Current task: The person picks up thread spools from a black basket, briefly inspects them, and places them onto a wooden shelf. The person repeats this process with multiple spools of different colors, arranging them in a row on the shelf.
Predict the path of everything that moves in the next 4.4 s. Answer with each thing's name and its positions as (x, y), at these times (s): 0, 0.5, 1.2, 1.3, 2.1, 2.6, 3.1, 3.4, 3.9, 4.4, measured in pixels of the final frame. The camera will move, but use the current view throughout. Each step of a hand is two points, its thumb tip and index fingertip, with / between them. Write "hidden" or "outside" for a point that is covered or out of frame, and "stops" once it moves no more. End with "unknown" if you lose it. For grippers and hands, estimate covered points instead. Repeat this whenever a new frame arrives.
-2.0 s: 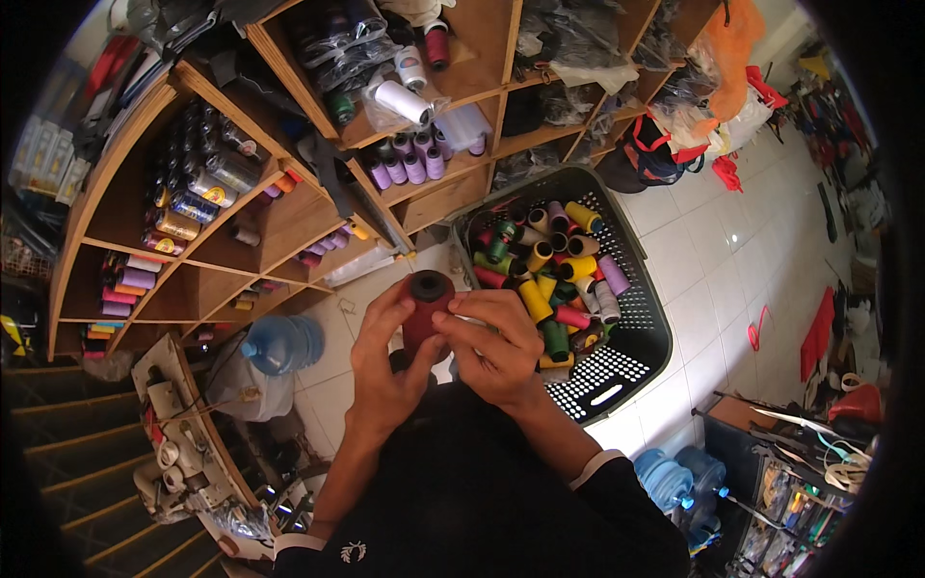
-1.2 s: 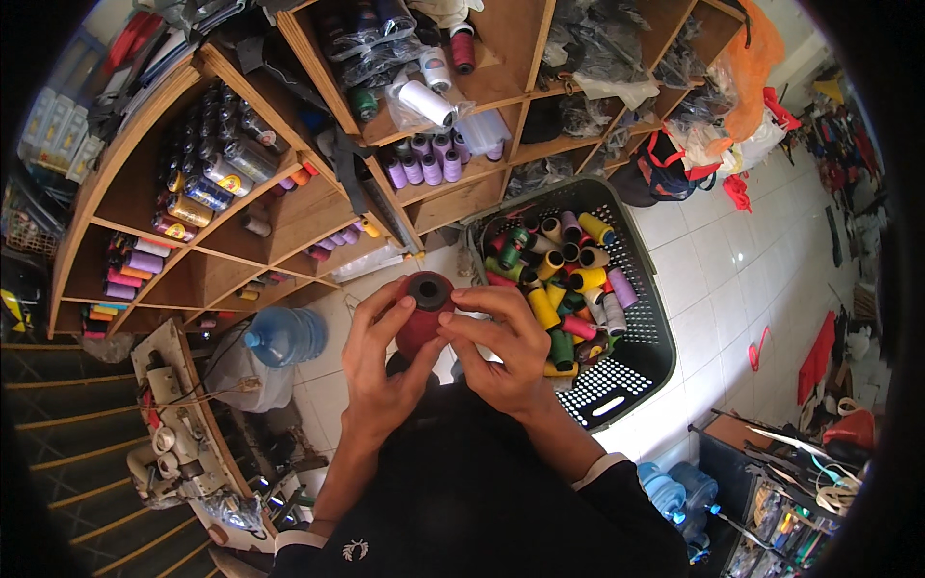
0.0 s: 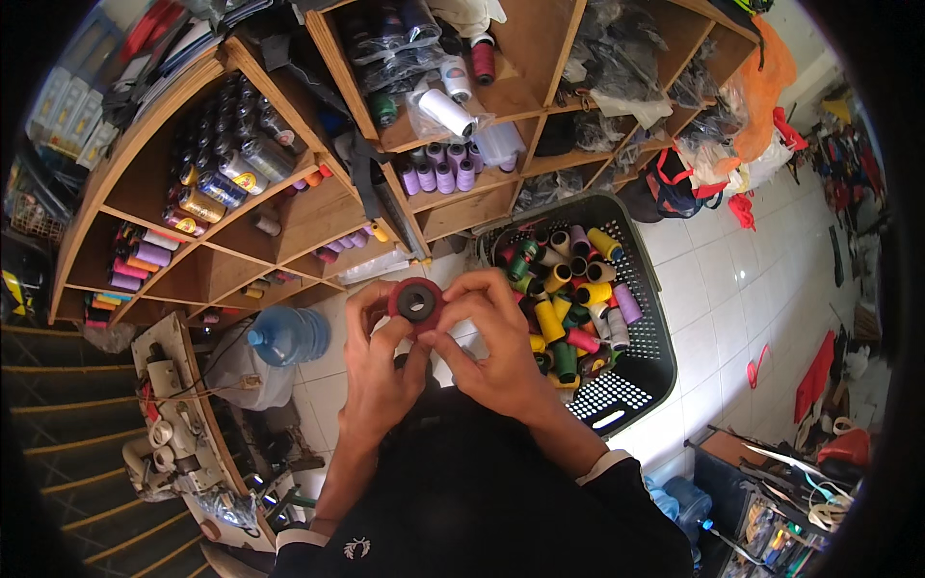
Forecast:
dark red thread spool: (416, 306) (395, 304) (327, 285) (319, 267) (279, 202) stops
left hand: (428, 332)/(414, 314) (411, 324)/(362, 284) (339, 304)/(326, 293) (326, 282)/(316, 273) (286, 211)/(275, 204) (287, 220)/(282, 212) (284, 234)/(283, 226) (284, 231)/(280, 224) (295, 220)/(289, 210) (308, 252)/(304, 244)
right hand: (437, 334)/(447, 319) (416, 337)/(417, 279) (347, 304)/(343, 278) (336, 283)/(334, 259) (297, 203)/(291, 187) (297, 206)/(292, 191) (289, 225)/(283, 223) (289, 223)/(287, 221) (299, 215)/(295, 210) (321, 230)/(317, 224)

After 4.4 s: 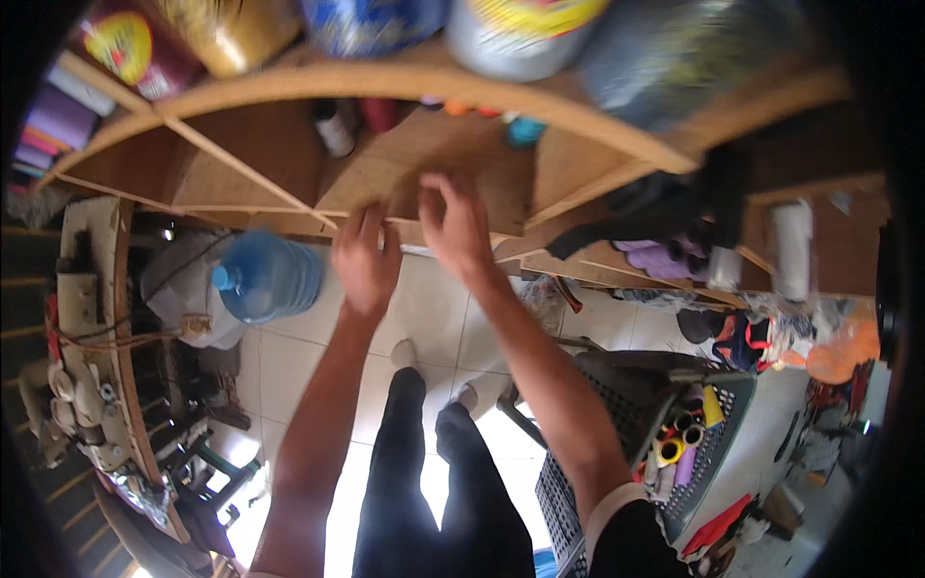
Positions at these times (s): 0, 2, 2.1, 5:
light grey thread spool: (665, 483) (665, 483) (665, 483) (646, 508)
brown thread spool with yellow label: hidden (605, 505) (608, 508) (637, 509)
left hand: (384, 225)/(383, 206) (386, 464)/(383, 456) (401, 464)/(398, 454) (443, 484)/(435, 476)
right hand: (429, 199)/(428, 184) (619, 516)/(614, 518) (623, 521)/(618, 520) (647, 528)/(638, 508)

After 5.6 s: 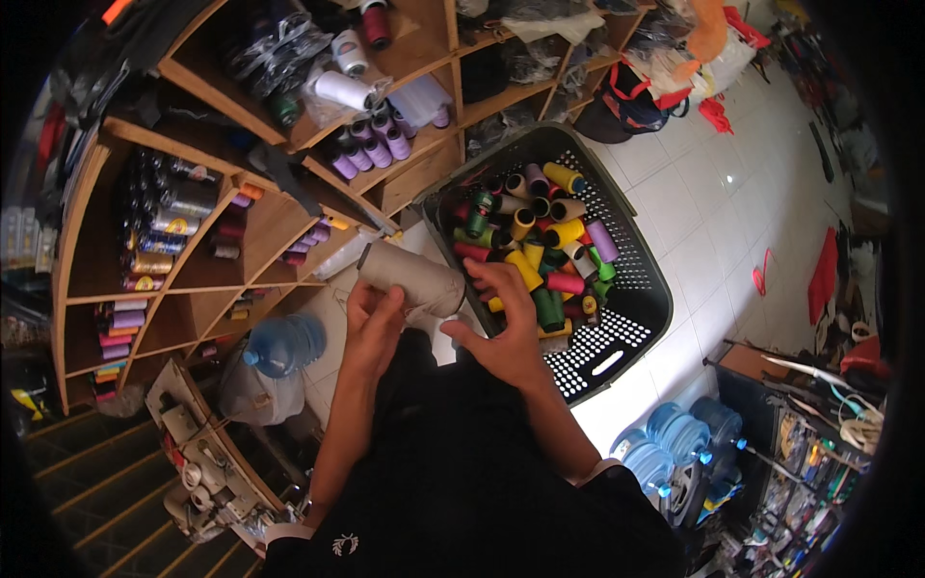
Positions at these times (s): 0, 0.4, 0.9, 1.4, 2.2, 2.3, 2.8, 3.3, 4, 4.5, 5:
light grey thread spool: (412, 279) (379, 291) (327, 284) (277, 307) (249, 236) (249, 227) (237, 209) (240, 204) (237, 210) stops
left hand: (399, 290)/(398, 260) (378, 313)/(358, 275) (320, 298)/(320, 274) (291, 327)/(280, 319) (268, 251)/(256, 246) (263, 240)/(253, 236) (251, 212)/(241, 214) (255, 208)/(243, 213) (252, 220)/(248, 222) (245, 249)/(237, 240) (250, 259)/(244, 252)
right hand: (460, 311)/(468, 274) (430, 318)/(422, 306) (409, 318)/(407, 296) (326, 335)/(309, 294) (269, 248)/(265, 228) (266, 236)/(264, 217) (250, 194)/(252, 195) (251, 195)/(253, 190) (258, 220)/(254, 216) (256, 244)/(246, 241) (265, 242)/(255, 240)

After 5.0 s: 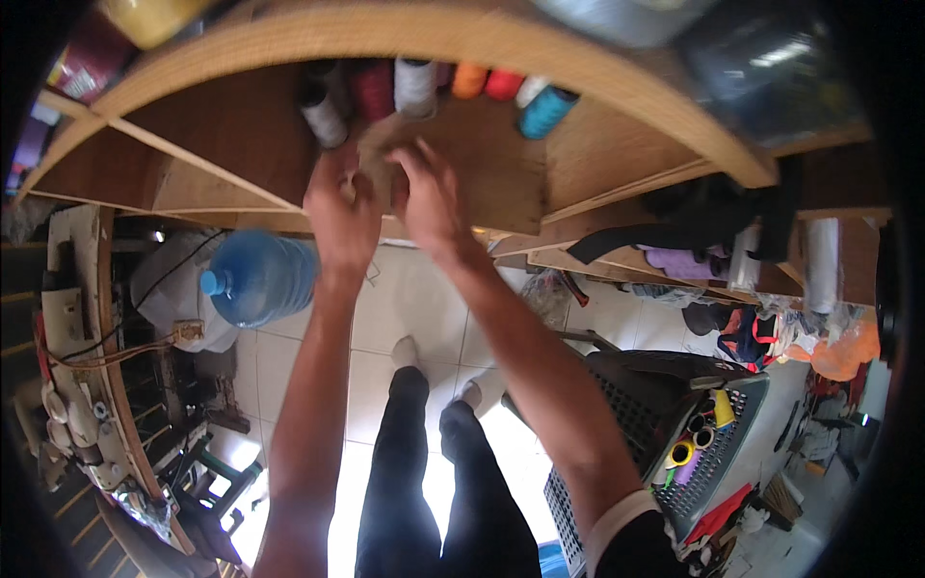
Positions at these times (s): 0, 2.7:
left hand: (356, 181)/(355, 156) (388, 483)/(383, 476)
right hand: (409, 178)/(398, 158) (620, 504)/(605, 496)

